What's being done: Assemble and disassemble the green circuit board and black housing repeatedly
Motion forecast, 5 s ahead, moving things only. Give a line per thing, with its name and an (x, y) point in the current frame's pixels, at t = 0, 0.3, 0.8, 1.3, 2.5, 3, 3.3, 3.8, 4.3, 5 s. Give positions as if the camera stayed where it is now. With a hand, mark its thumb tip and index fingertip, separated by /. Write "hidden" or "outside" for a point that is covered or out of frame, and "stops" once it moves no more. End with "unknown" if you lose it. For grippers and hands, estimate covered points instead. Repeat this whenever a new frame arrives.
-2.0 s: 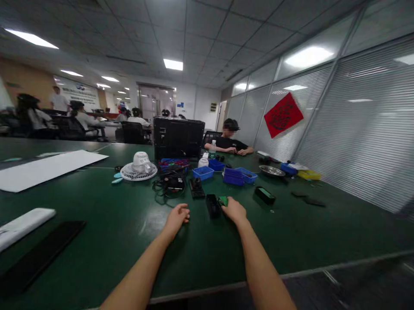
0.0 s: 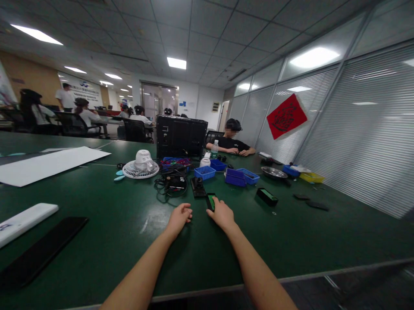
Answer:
green circuit board: (212, 202) (197, 208) (190, 208) (177, 207) (147, 201) (179, 207) (181, 207) (181, 208) (182, 207) (206, 208)
black plastic housing: (211, 204) (197, 211) (190, 210) (179, 210) (147, 202) (179, 208) (181, 208) (181, 209) (182, 208) (206, 210)
left hand: (191, 212)/(191, 207) (190, 210)/(191, 206) (192, 219)/(192, 208) (174, 220)/(172, 205) (153, 208)/(144, 199) (186, 217)/(178, 204) (186, 218)/(179, 204) (186, 218)/(179, 203) (186, 218)/(179, 203) (196, 223)/(195, 206)
right hand: (208, 210)/(214, 198) (198, 209)/(200, 203) (198, 209)/(193, 211) (199, 211)/(196, 213) (198, 213)/(195, 213) (201, 204)/(204, 210) (220, 193)/(224, 202) (225, 190)/(227, 201) (223, 194)/(221, 199) (203, 211)/(207, 198)

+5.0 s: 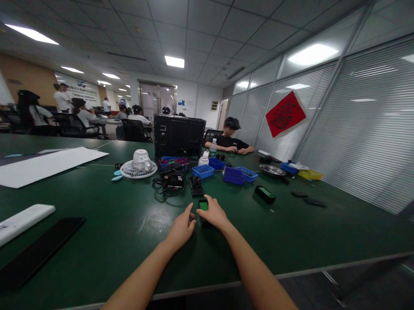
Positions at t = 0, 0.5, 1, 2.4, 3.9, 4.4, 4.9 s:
green circuit board: (204, 207) hidden hidden hidden (225, 199) (223, 200) (221, 201)
black plastic housing: (204, 208) (222, 202) (223, 201) (222, 189) (208, 203) stops
right hand: (200, 210)/(205, 196) (224, 198)/(223, 198) (223, 198)/(227, 196) (222, 195)/(227, 188) (225, 202)/(230, 200) (225, 199)/(228, 204) (222, 205)/(226, 205)

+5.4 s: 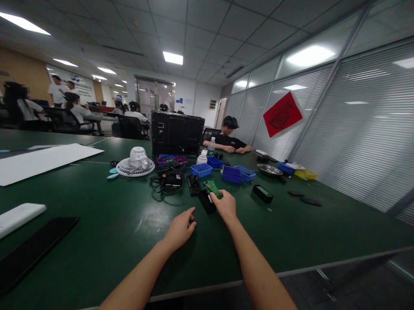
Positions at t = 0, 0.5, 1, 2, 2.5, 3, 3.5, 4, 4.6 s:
green circuit board: (213, 189) (209, 194) (209, 195) (208, 198) (191, 205) (179, 207) (143, 204) (144, 202) (196, 207)
black plastic housing: (207, 201) (207, 201) (207, 201) (208, 201) (191, 209) (179, 209) (144, 204) (144, 203) (196, 211)
left hand: (194, 224)/(196, 209) (194, 224)/(196, 210) (194, 223)/(196, 210) (194, 224)/(197, 211) (193, 218)/(187, 200) (179, 217)/(175, 200) (149, 206)/(133, 195) (150, 208)/(137, 206) (189, 232)/(191, 213)
right hand: (213, 194)/(217, 194) (209, 197)/(215, 197) (208, 198)/(215, 198) (206, 201)/(213, 198) (192, 209)/(194, 207) (190, 214)/(187, 214) (191, 216)/(189, 216) (192, 215)/(189, 215) (194, 207)/(197, 198)

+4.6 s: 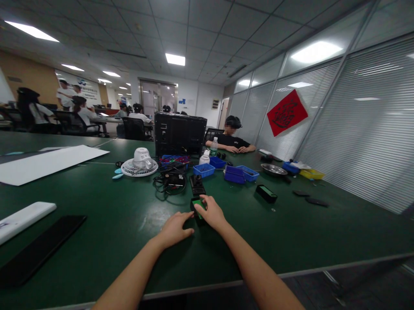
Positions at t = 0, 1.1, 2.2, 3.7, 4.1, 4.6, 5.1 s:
green circuit board: (198, 207) hidden (231, 203) (232, 201) (223, 201) (222, 199) (228, 193)
black plastic housing: (198, 210) (223, 200) (237, 185) (212, 203) stops
right hand: (196, 207)/(199, 197) (221, 199)/(226, 194) (233, 188)/(242, 183) (237, 196)/(241, 203) (226, 196)/(232, 199) (224, 200)/(229, 200) (229, 192)/(233, 190)

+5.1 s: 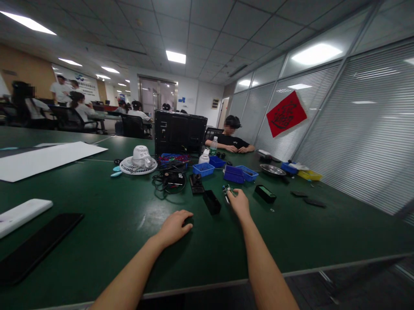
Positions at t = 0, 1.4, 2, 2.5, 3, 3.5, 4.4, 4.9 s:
green circuit board: (228, 193) (212, 194) (211, 197) (211, 199) hidden hidden (190, 208) (180, 207)
black plastic housing: (212, 202) (212, 202) (209, 202) (209, 201) (219, 200) (218, 200) (189, 210) (180, 208)
left hand: (191, 226)/(194, 216) (191, 225)/(195, 216) (191, 226)/(195, 216) (191, 226)/(195, 216) (191, 226)/(195, 216) (192, 226)/(195, 216) (190, 218)/(185, 201) (181, 216)/(177, 200)
right hand: (229, 192)/(233, 190) (212, 196)/(214, 190) (210, 199)/(214, 195) (208, 203)/(214, 194) (221, 197)/(224, 202) (214, 201)/(223, 200) (196, 204)/(194, 209) (192, 206)/(189, 211)

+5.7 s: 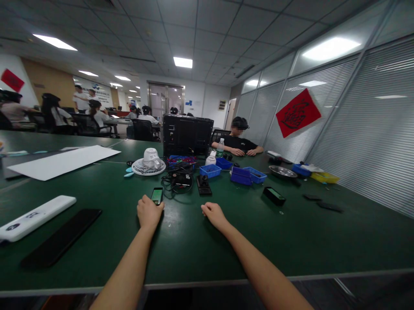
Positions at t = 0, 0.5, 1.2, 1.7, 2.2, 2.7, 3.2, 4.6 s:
green circuit board: (157, 196) (157, 197) (158, 200) (160, 204) (139, 205) (149, 205) (197, 207) hidden
black plastic housing: (157, 197) (157, 198) (159, 201) (161, 205) (139, 206) (149, 206) (197, 208) (230, 201)
left hand: (162, 201)/(145, 197) (163, 205)/(153, 204) (161, 209)/(150, 208) (165, 212)/(148, 203) (146, 209)/(133, 202) (152, 211)/(140, 204) (202, 213)/(193, 204) (196, 210)/(196, 204)
right hand: (203, 206)/(205, 214) (203, 205)/(209, 214) (207, 203)/(211, 213) (207, 205)/(211, 214) (206, 206)/(210, 215) (206, 206)/(210, 214) (208, 203)/(210, 210) (229, 203)/(236, 198)

